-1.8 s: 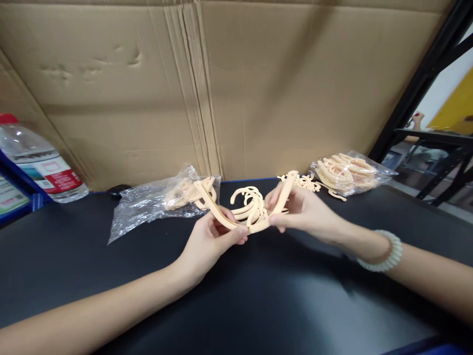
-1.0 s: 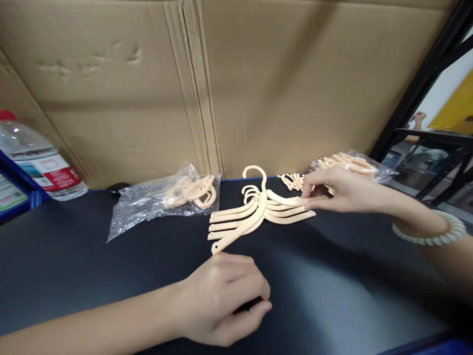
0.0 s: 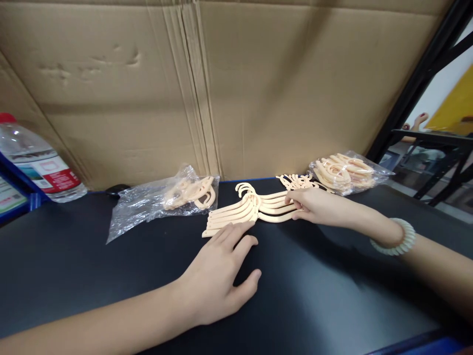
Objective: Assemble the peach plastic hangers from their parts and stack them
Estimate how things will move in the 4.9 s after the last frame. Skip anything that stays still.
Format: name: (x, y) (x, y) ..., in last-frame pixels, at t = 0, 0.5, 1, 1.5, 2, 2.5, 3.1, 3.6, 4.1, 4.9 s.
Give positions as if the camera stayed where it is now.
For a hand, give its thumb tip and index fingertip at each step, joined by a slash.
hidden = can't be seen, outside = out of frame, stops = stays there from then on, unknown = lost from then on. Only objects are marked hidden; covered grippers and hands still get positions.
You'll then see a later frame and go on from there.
peach plastic hanger: (256, 214) (252, 207) (254, 206) (258, 212) (260, 214) (261, 212) (261, 212) (261, 212) (257, 207) (250, 207)
peach plastic hanger: (258, 208) (251, 200) (253, 200) (260, 204) (262, 205) (261, 205) (261, 205) (261, 205) (258, 201) (253, 199)
peach plastic hanger: (257, 203) (249, 196) (251, 195) (258, 199) (259, 200) (259, 199) (259, 199) (259, 199) (256, 197) (253, 195)
peach plastic hanger: (255, 199) (245, 192) (249, 191) (257, 195) (258, 196) (256, 195) (256, 195) (256, 195) (254, 193) (251, 193)
peach plastic hanger: (252, 195) (242, 190) (246, 188) (254, 191) (255, 193) (254, 192) (254, 192) (254, 192) (253, 190) (250, 190)
clear plastic bag of hanger parts: (167, 200) (167, 200) (167, 200) (167, 200) (167, 200) (159, 201) (193, 184) (176, 188) (167, 190) (167, 190)
left hand: (256, 271)/(260, 248) (248, 245)/(247, 219) (235, 226)/(236, 211) (240, 233)/(245, 212) (243, 232)/(246, 210) (212, 192)/(215, 186) (221, 204)/(225, 190) (203, 202)/(209, 199) (222, 204)/(228, 195) (228, 219)/(237, 211)
right hand: (295, 212)/(289, 208) (287, 206)/(274, 199) (265, 217)/(259, 196) (273, 230)/(260, 185) (272, 230)/(258, 193) (272, 229)/(261, 194) (271, 228)/(261, 194) (271, 229)/(262, 193) (267, 222)/(257, 192) (300, 184)/(301, 187)

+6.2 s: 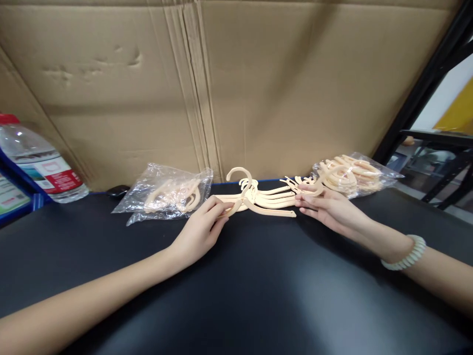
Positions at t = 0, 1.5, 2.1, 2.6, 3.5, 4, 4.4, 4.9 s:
peach plastic hanger: (245, 200) (248, 204) (245, 207) (248, 231) (253, 223) stops
peach hanger end piece: (313, 190) (315, 191) (318, 201) (320, 233) hidden hidden (328, 225) (328, 225)
left hand: (226, 215)/(236, 209) (228, 217)/(237, 214) (226, 224)/(234, 210) (235, 241)/(242, 238) (234, 236)/(243, 235) (223, 231)/(228, 230) (208, 222)/(214, 224) (207, 217)/(211, 219)
right hand: (302, 197)/(301, 189) (296, 205)/(307, 208) (325, 177)/(315, 186) (302, 249)/(292, 236) (298, 230)/(305, 229) (293, 221)/(288, 220) (304, 197)/(299, 202) (320, 216)/(317, 213)

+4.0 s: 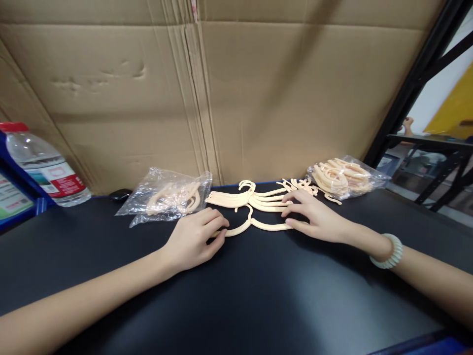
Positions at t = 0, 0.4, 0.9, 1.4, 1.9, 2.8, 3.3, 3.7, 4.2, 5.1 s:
peach plastic hanger: (251, 202) (251, 202) (251, 202) (251, 202) (248, 206) (246, 187) (241, 195) stops
peach hanger end piece: hidden (319, 223) (319, 223) (311, 225) (307, 224) stops
peach hanger end piece: hidden hidden hidden hidden hidden hidden hidden (309, 194) (315, 179) (297, 179)
left hand: (223, 230)/(227, 230) (209, 222)/(214, 225) (208, 218)/(211, 220) (203, 217)/(206, 218) (207, 216)/(209, 221) (210, 217)/(212, 201) (209, 217)/(212, 221) stops
right hand: (288, 221)/(283, 220) (298, 198)/(294, 204) (313, 216)/(310, 213) (311, 223)/(310, 224) (291, 208)/(290, 208) (291, 205)/(301, 204) (309, 185)/(308, 188) (307, 197)/(305, 199) (322, 170)/(318, 175) (300, 191)/(314, 192)

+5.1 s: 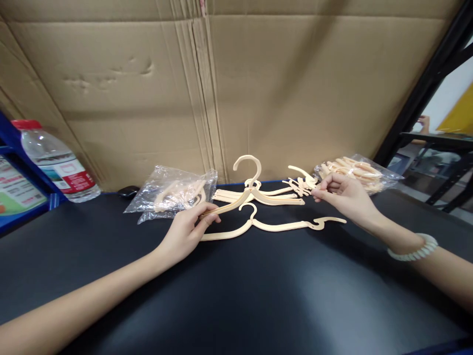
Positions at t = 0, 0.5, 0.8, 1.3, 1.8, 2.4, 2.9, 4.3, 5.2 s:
peach plastic hanger: (249, 190) (250, 191) (250, 192) (253, 196) (256, 201) (248, 196) (256, 248) (248, 231) (252, 227)
peach hanger end piece: (306, 177) (303, 176) (325, 184) (315, 190) (316, 191) (323, 184) (324, 232) (320, 227) (315, 224)
left hand: (216, 214)/(220, 218) (216, 214)/(220, 217) (216, 214)/(219, 217) (217, 214)/(221, 216) (219, 217)/(222, 216) (223, 223)/(226, 217) (215, 245)/(216, 240) (222, 247)/(227, 239) (223, 238)/(230, 234)
right hand: (309, 190)/(323, 191) (312, 187)/(314, 194) (311, 192)/(315, 193) (305, 200)/(309, 206) (304, 204)/(313, 208) (306, 193)/(306, 194) (336, 177)/(331, 177) (306, 236)/(300, 218) (302, 220)/(297, 219)

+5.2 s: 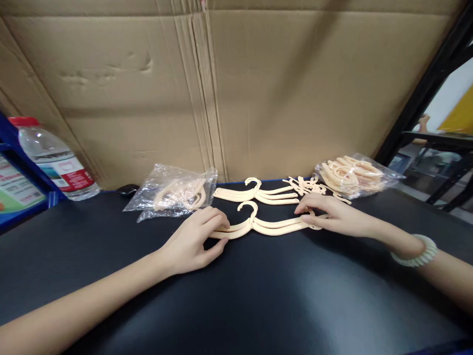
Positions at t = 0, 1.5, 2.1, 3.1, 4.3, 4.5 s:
peach plastic hanger: (255, 196) (256, 197) (265, 181) (253, 192) stops
peach hanger end piece: (316, 223) (324, 228) stops
peach hanger end piece: hidden hidden hidden (302, 184) (316, 183) (314, 190)
left hand: (223, 237)/(230, 233) (220, 224)/(224, 230) (216, 216)/(222, 206) (222, 220)/(216, 231) stops
right hand: (302, 219)/(298, 218) (299, 203)/(295, 201) (308, 193)/(318, 194) (302, 196)/(295, 193) (305, 199)/(303, 198) (305, 200)/(307, 202)

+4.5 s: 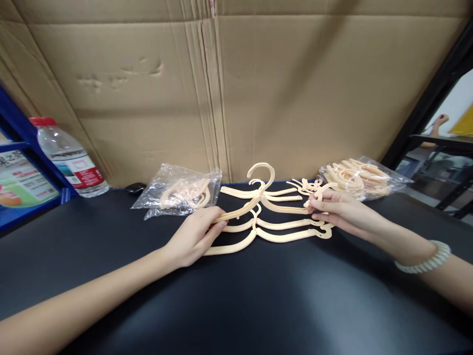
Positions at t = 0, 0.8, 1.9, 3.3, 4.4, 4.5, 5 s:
peach plastic hanger: (260, 195) (264, 201) (254, 194) (258, 234) (257, 225) stops
peach hanger end piece: (319, 192) (316, 197) (321, 185) (325, 232) (318, 222) stops
left hand: (225, 220)/(222, 231) (224, 221)/(225, 229) (224, 221)/(228, 217) (231, 249)/(222, 252) (223, 236)/(226, 240) stops
right hand: (309, 202)/(312, 204) (310, 207)/(318, 209) (309, 199)/(311, 196) (313, 243)/(319, 239) (301, 227)/(293, 218) (300, 226)/(293, 217) (310, 201)/(305, 205)

